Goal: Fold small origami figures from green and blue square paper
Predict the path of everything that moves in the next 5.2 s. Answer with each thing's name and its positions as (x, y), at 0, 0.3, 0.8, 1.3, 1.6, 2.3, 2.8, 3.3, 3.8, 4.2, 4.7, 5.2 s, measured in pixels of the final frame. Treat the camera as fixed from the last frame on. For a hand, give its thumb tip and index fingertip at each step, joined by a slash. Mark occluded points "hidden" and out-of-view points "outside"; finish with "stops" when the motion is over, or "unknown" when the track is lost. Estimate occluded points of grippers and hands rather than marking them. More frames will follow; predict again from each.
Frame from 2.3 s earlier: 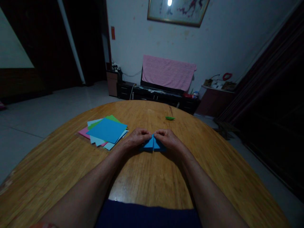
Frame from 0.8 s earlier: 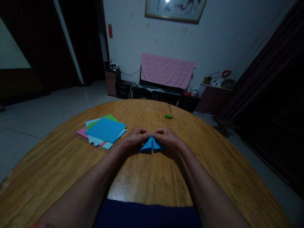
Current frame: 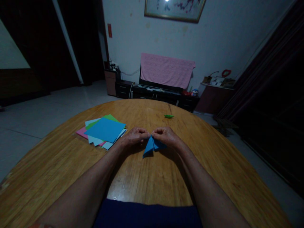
right hand: (153, 135)/(153, 138) (153, 136)/(153, 138) (152, 135)/(152, 138) (151, 134)/(151, 137) (152, 131)/(152, 134) (151, 133)/(152, 136) (153, 132)/(153, 135) (152, 132)/(154, 135) (152, 133)/(154, 135) (153, 130)/(155, 133) stops

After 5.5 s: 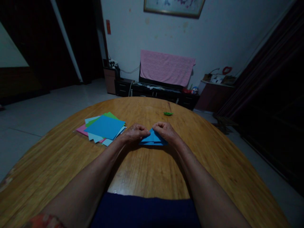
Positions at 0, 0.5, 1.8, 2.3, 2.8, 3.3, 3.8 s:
left hand: (150, 134)/(146, 136) (149, 134)/(143, 137) (148, 135)/(143, 139) (146, 129)/(142, 134) (149, 134)/(144, 137) (146, 140)/(145, 141) (147, 142)/(152, 142)
right hand: (153, 127)/(155, 131) (154, 127)/(155, 130) (159, 124)/(161, 127) (159, 126)/(160, 130) (157, 126)/(159, 130) (156, 132)/(155, 134) (155, 133)/(154, 135)

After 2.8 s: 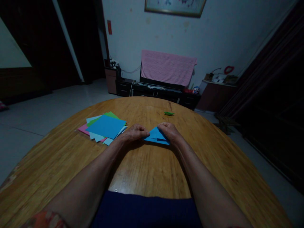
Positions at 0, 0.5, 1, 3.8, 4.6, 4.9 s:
folded blue origami paper: (156, 136) (153, 140) (154, 141) (151, 140) (154, 142) (156, 141)
left hand: (149, 133)/(145, 137) (147, 139)/(146, 141) (148, 142)/(153, 142) unknown
right hand: (158, 126)/(159, 130) (156, 131)/(156, 134) (156, 133)/(155, 134) (158, 138)/(153, 134) (158, 138)/(154, 134) (162, 141)/(158, 139)

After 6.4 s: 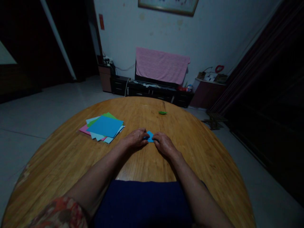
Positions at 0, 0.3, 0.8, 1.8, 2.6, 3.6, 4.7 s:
left hand: (147, 142)/(149, 139) (148, 141)/(147, 140) (147, 139)/(147, 140) (149, 140)/(147, 141) (147, 139)/(146, 140) (146, 137)/(146, 139) (141, 139)/(142, 139)

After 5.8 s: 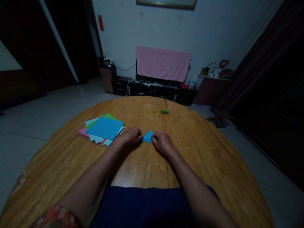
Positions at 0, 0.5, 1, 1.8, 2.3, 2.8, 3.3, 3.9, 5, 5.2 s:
left hand: (141, 136)/(139, 138) (142, 134)/(139, 137) (142, 134)/(139, 137) (141, 135)/(139, 136) (137, 133)/(134, 134) (144, 133)/(146, 135) (144, 135)/(145, 135) (145, 136)/(145, 135) (148, 134)/(150, 133) (150, 134)/(151, 136)

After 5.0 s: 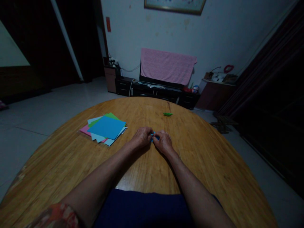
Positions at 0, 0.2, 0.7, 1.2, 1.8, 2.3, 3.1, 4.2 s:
left hand: (150, 136)/(152, 135) (152, 137)/(154, 138) (152, 138)/(153, 139) (153, 138)/(154, 139) (154, 141)/(155, 144) (156, 142)/(155, 145) (150, 141)/(149, 144) (150, 141)/(149, 144)
right hand: (154, 138)/(153, 137) (157, 138)/(154, 136) (163, 137)/(161, 139) (161, 137)/(161, 139) (162, 138)/(161, 139) (168, 135)/(164, 134) (157, 138)/(158, 138) (159, 138)/(161, 137)

